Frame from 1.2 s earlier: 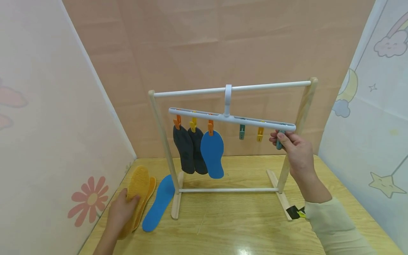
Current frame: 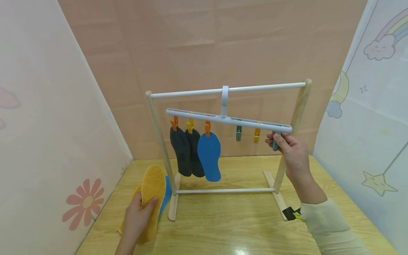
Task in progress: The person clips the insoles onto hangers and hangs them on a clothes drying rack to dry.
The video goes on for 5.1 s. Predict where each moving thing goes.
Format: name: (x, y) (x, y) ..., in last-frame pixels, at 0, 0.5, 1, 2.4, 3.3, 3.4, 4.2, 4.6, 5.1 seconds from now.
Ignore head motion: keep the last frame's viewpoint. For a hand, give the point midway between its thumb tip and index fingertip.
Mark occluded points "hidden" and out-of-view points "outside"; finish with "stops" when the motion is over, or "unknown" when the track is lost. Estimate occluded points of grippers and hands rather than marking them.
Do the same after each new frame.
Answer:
yellow insole: (152, 202) (163, 199) (179, 196) (218, 191) (246, 186) (249, 185) (260, 182) (263, 181) (265, 178)
left hand: (154, 200) (166, 197) (183, 192) (223, 187) (251, 185) (253, 185) (264, 182) (267, 181) (269, 178)

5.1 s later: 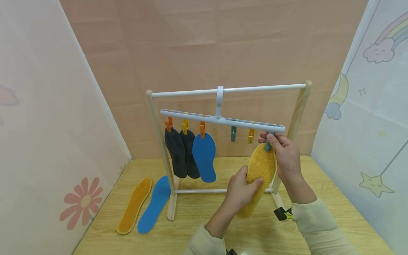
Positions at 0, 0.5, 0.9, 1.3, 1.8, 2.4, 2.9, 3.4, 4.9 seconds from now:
yellow insole: (258, 179) (258, 176) (260, 168) (261, 161) (263, 158) (271, 163) stops
left hand: (264, 179) (264, 177) (257, 182) (250, 184) (236, 184) (213, 187) (189, 190) (161, 194) (138, 200)
right hand: (271, 133) (270, 132) (274, 131) (274, 131) (276, 133) (289, 133) (266, 139) (261, 133) (258, 128)

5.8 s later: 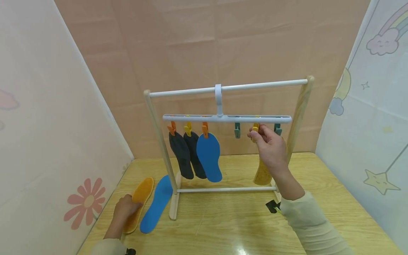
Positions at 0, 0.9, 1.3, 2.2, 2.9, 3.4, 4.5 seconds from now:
yellow insole: (139, 204) (134, 203) (138, 199) (145, 196) (149, 194) (150, 193) (165, 193)
left hand: (136, 206) (130, 201) (134, 195) (143, 194) (148, 192) (149, 193) (165, 193)

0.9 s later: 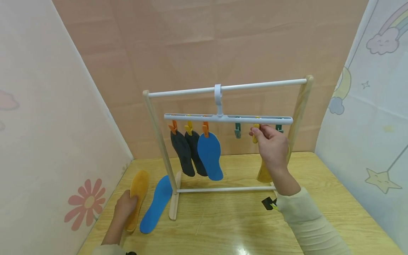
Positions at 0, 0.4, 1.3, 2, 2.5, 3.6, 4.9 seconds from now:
yellow insole: (137, 199) (141, 195) (147, 193) (151, 191) (152, 190) (165, 191) (190, 189)
left hand: (133, 197) (136, 192) (145, 191) (150, 189) (150, 190) (166, 191) (192, 188)

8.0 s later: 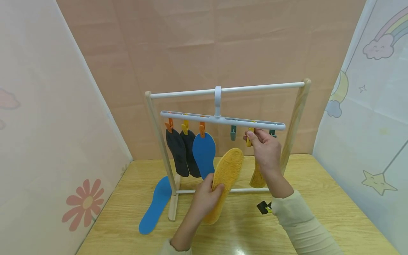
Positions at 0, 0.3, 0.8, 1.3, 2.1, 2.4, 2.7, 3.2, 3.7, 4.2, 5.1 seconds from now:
yellow insole: (224, 184) (226, 184) (231, 183) (233, 181) (237, 180) (238, 178) (239, 177) (236, 174) (239, 171) (240, 164) (241, 162)
left hand: (226, 183) (229, 184) (233, 182) (235, 180) (240, 178) (240, 175) (241, 175) (237, 176) (231, 182) (220, 183) (192, 186)
right hand: (252, 130) (252, 130) (252, 130) (252, 130) (253, 129) (253, 129) (253, 129) (253, 128) (256, 129) (256, 129) (263, 133)

